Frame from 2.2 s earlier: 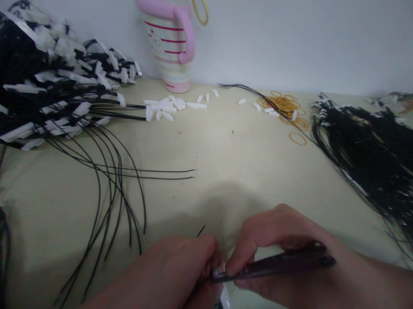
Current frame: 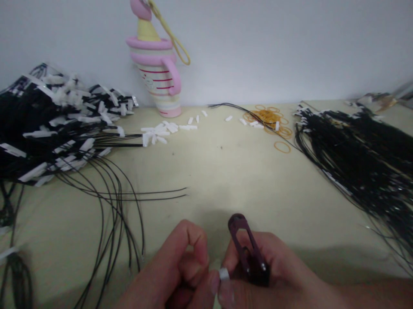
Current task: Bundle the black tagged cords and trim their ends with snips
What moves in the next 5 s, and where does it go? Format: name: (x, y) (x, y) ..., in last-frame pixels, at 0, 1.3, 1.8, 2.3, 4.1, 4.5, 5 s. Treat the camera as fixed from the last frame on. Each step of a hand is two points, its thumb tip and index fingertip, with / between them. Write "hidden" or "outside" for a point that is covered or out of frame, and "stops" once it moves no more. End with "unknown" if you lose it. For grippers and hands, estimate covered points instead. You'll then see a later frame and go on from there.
dark maroon thread snips: (249, 251) (272, 267) (273, 269) (270, 263) (265, 252) (273, 270) (267, 260)
black cord bundle with white connector: (223, 276) hidden hidden (213, 288) (214, 287) (213, 280) (216, 283)
right hand: (220, 298)/(228, 282) (240, 282)/(242, 282) (240, 284)/(245, 288) (232, 281)/(243, 280) (227, 278)/(218, 290) (222, 280)/(212, 286) unknown

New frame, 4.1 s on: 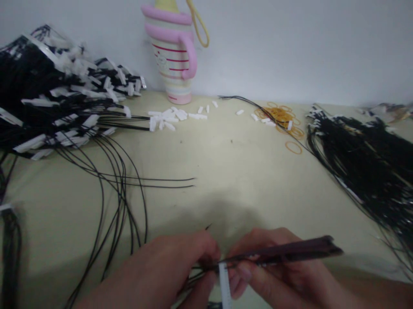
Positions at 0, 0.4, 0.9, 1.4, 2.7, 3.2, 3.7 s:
dark maroon thread snips: (284, 253) (289, 272) (284, 262) (279, 252) (298, 238) (296, 239) (293, 237)
black cord bundle with white connector: (224, 283) (223, 276) (225, 280) (228, 283) (234, 268) (234, 271) (234, 275)
right hand: (241, 276)/(229, 288) (235, 278)/(219, 282) unknown

